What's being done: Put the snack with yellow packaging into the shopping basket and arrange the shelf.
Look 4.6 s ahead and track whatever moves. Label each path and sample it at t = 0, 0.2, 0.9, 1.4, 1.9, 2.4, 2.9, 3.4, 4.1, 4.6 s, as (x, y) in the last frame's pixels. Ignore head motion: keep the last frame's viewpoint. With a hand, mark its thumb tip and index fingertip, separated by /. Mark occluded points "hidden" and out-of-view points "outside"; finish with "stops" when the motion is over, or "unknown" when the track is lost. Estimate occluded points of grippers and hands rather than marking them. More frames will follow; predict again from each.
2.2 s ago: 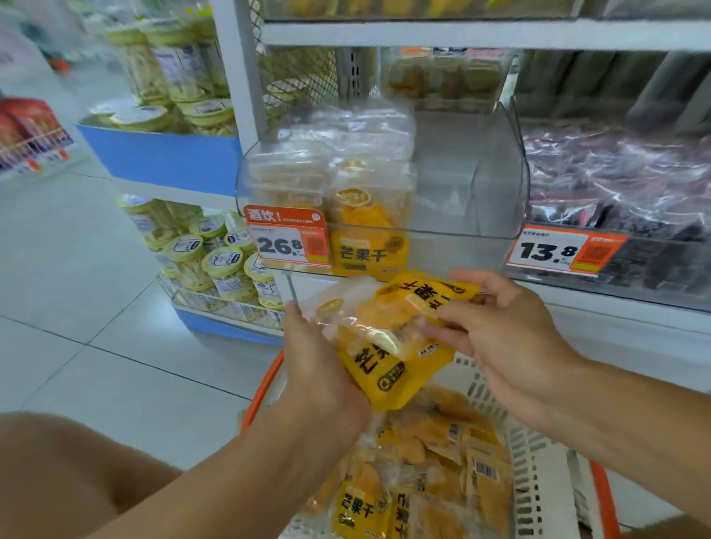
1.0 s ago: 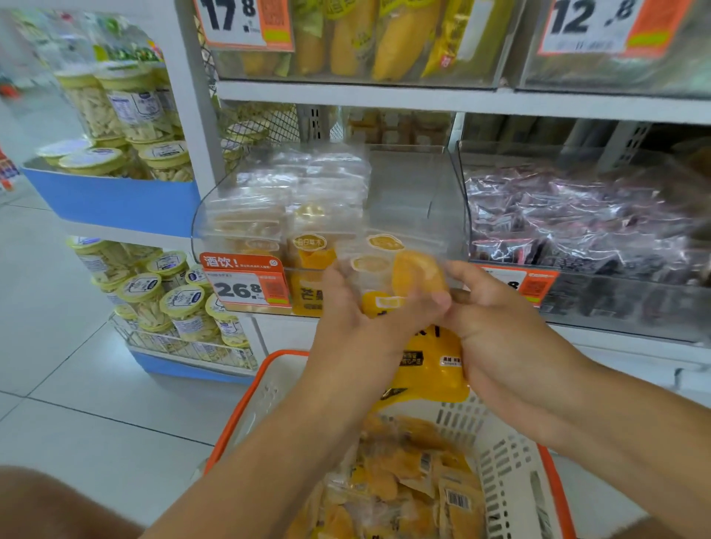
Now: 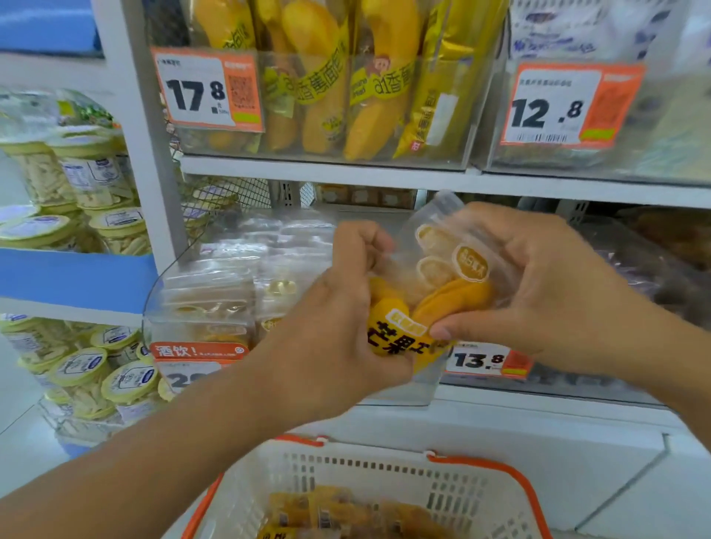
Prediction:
bunch of yellow dried mango packets: (431, 298) (434, 245) (384, 264) (374, 256) (374, 260) (372, 267) stops
left hand: (436, 359)/(404, 251) (393, 289)/(371, 200) (333, 320)/(316, 238) (334, 319)/(316, 232) (337, 320)/(319, 227) (353, 317)/(329, 305) outside outside outside outside
right hand: (431, 336)/(426, 259) (428, 266)/(439, 203) (386, 270)/(385, 249) (366, 242)/(366, 202) (369, 229)/(367, 193) (432, 252)/(427, 250) outside outside outside outside

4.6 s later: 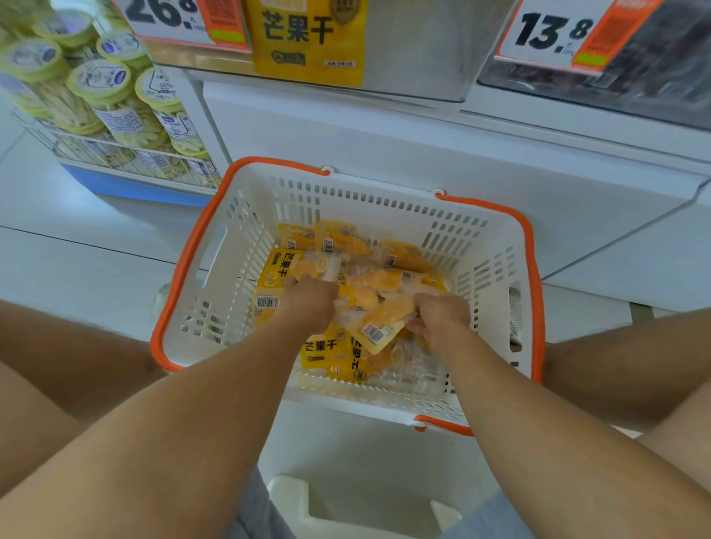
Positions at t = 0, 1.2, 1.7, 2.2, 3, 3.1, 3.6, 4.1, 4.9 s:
bunch of yellow dried mango packets: (383, 320) (339, 310) (365, 311) (349, 296) (368, 279) (373, 276) (385, 246) (513, 45) outside
left hand: (316, 303)/(326, 299) (355, 251)/(356, 265) (379, 330)/(363, 289) (365, 281)/(339, 283) (348, 261)/(351, 268) (354, 257)/(366, 269) (411, 254)/(384, 226) (531, 70)/outside outside
right hand: (414, 306)/(422, 302) (361, 297)/(368, 296) (380, 281)/(389, 287) (400, 302)/(436, 293) (408, 264)/(415, 248) (396, 247)/(401, 234) (391, 203)/(428, 190) (552, 43)/outside outside

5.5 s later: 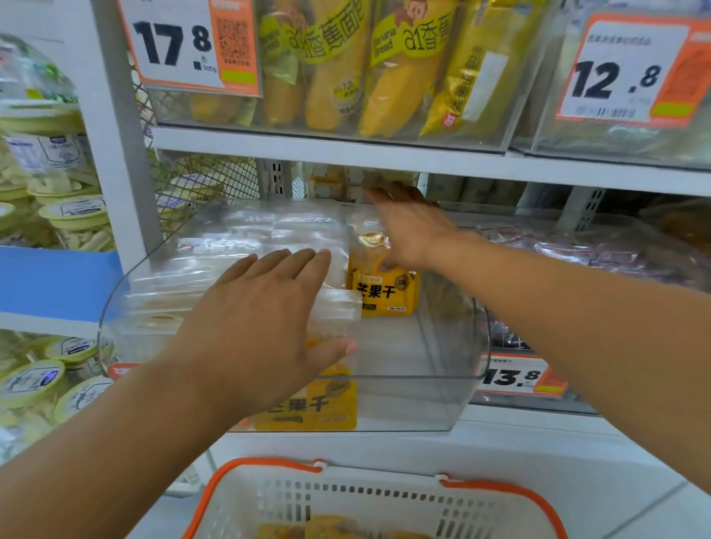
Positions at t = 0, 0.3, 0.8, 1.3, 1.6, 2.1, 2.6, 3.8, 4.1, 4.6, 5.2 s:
bunch of yellow dried mango packets: (383, 272) (382, 272) (387, 307) stops
left hand: (366, 329)/(336, 225) (363, 326)/(339, 250) outside outside outside outside outside outside outside outside outside
right hand: (382, 276)/(369, 186) (381, 272)/(376, 203) outside outside outside outside outside outside outside outside (407, 508)/(410, 483)

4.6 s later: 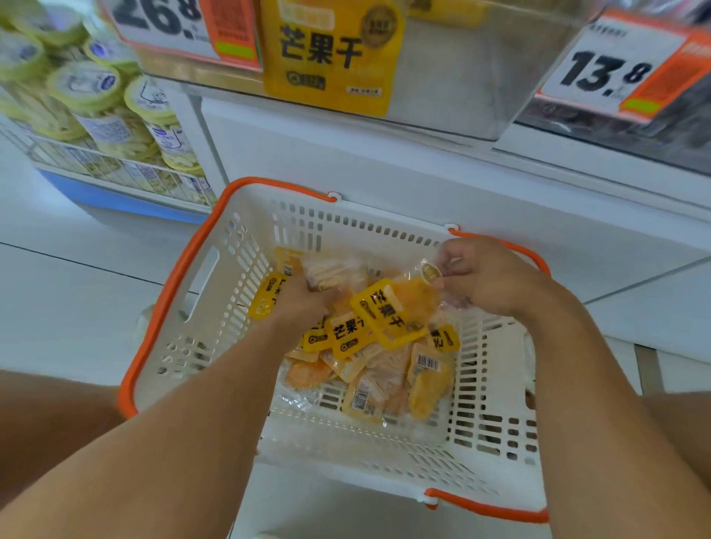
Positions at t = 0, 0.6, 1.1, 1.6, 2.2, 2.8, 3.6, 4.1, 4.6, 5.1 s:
bunch of yellow dried mango packets: (350, 309) (395, 293) outside outside outside outside outside (447, 8) stops
left hand: (351, 284)/(340, 297) (436, 276)/(406, 250) unknown
right hand: (433, 289)/(439, 283) (421, 216)/(430, 195) unknown

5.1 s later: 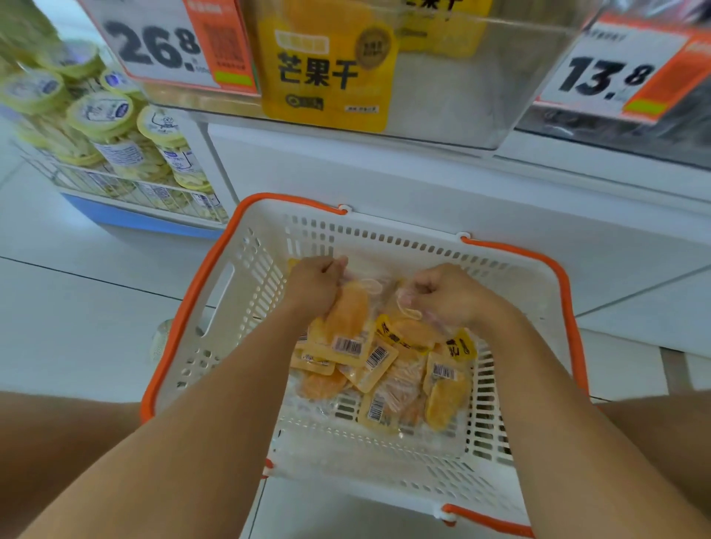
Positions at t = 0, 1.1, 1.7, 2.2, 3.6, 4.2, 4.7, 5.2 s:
bunch of yellow dried mango packets: (378, 320) (392, 348) (380, 363) (380, 334) outside outside outside outside
left hand: (343, 256)/(341, 285) (400, 383)/(384, 312) (367, 365)/(367, 338) (360, 305)/(368, 314) (498, 84)/outside outside outside outside
right hand: (400, 297)/(404, 302) (406, 324)/(393, 331) (425, 396)/(451, 375) (395, 304)/(413, 313) outside outside outside outside

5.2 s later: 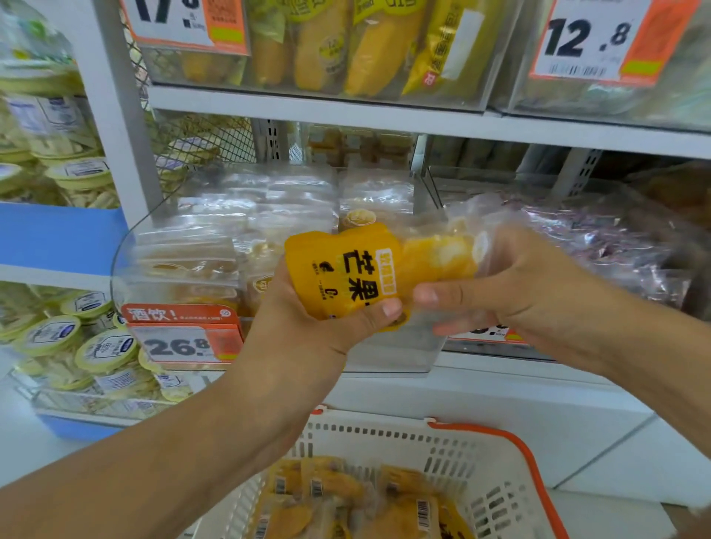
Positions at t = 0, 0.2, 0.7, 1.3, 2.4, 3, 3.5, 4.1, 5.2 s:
bunch of yellow dried mango packets: (389, 267) (410, 245) (391, 281) (387, 269) (380, 321) stops
yellow dried mango packet: hidden hidden hidden hidden outside (314, 533) (310, 504) outside outside
yellow dried mango packet: hidden hidden hidden hidden hidden (362, 520) (397, 519) (372, 538) outside
left hand: (399, 311)/(376, 259) (405, 298)/(377, 234) (314, 292)/(306, 225) (318, 302)/(308, 208) outside (300, 513)/(301, 521) (287, 532)/(296, 529) outside outside/(270, 535)
right hand: (423, 320)/(398, 253) (440, 269)/(435, 254) (380, 285)/(416, 245) (383, 277)/(369, 176) outside/(411, 533) (369, 494)/(376, 527) (425, 504)/(433, 520) outside outside/(359, 519)

